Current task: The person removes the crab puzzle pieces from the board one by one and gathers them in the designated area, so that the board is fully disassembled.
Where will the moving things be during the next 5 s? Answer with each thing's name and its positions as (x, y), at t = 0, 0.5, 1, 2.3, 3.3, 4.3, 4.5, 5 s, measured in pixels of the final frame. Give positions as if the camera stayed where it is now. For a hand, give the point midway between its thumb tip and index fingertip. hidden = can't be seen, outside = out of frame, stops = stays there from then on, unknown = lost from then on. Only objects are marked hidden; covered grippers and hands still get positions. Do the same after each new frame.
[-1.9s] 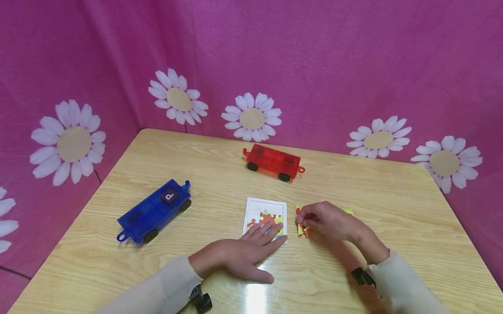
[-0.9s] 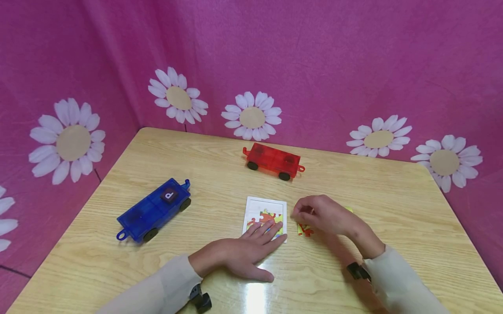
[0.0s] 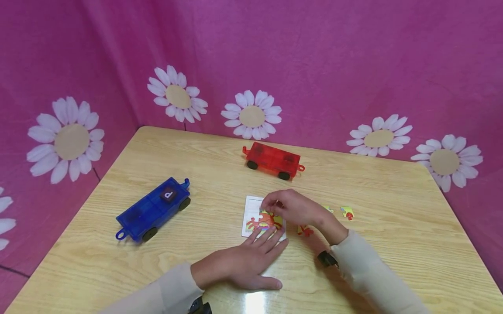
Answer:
orange puzzle center piece: (266, 218) (266, 217) (265, 218) (266, 218) (314, 219) (330, 231) stops
right hand: (267, 207) (268, 209) (269, 212) (267, 207) (313, 208) (326, 220) (326, 218) (317, 215)

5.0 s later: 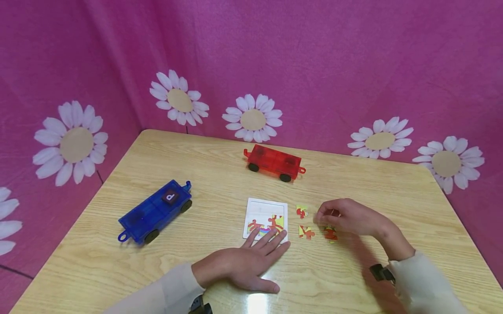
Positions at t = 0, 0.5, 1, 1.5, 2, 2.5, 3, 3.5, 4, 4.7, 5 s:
orange and yellow puzzle edge piece: (277, 221) (277, 221) (277, 221) (277, 221) (277, 222) (278, 221) (300, 221) (340, 226) (355, 235) stops
right hand: (318, 217) (287, 213) (279, 212) (278, 213) (277, 213) (278, 211) (299, 211) (336, 216) (349, 225) (349, 223) (330, 214)

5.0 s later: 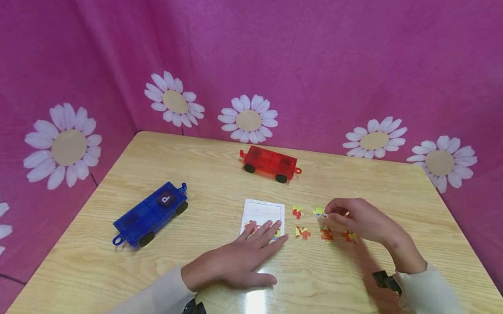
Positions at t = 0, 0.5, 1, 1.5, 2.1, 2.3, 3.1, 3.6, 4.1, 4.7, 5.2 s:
red-striped yellow puzzle corner piece: (250, 226) (250, 226) (250, 226) (251, 228) (251, 228) (250, 228) (252, 227) (283, 237) (304, 253) stops
left hand: (282, 250) (252, 210) stops
right hand: (326, 214) (277, 217) (256, 223) (258, 225) (258, 225) (258, 225) (257, 218) (286, 226) (305, 239) (303, 239) (288, 228)

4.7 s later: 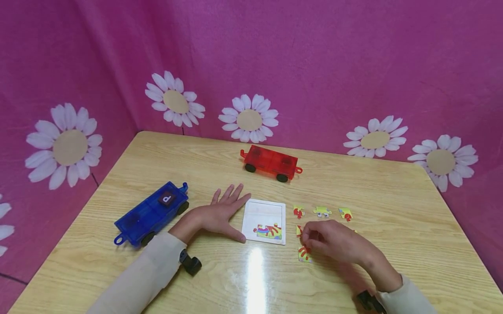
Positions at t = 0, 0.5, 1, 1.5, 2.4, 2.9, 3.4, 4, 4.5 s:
rainbow-striped puzzle piece: (263, 232) (263, 232) (263, 232) (262, 232) (262, 231) (262, 232) (265, 232) (310, 243) (333, 260)
right hand: (304, 239) (289, 227) (269, 226) (265, 227) (266, 227) (264, 225) (267, 223) (310, 232) (329, 247)

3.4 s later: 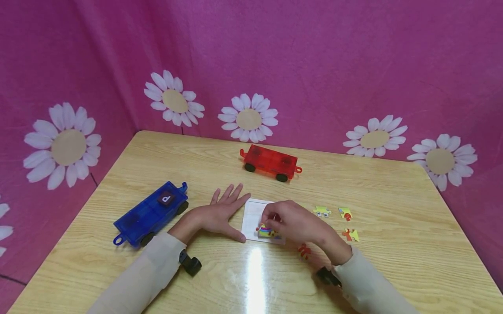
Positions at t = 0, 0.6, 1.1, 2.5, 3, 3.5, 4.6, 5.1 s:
rainbow-striped puzzle piece: (265, 232) (310, 243) (333, 260) stops
red-striped yellow puzzle corner piece: (275, 232) (275, 232) (275, 232) (275, 232) (275, 232) (275, 231) (292, 234) (338, 245)
right hand: (267, 223) (310, 232) (329, 247) (291, 228) (276, 228) (276, 228) (295, 222) (336, 231)

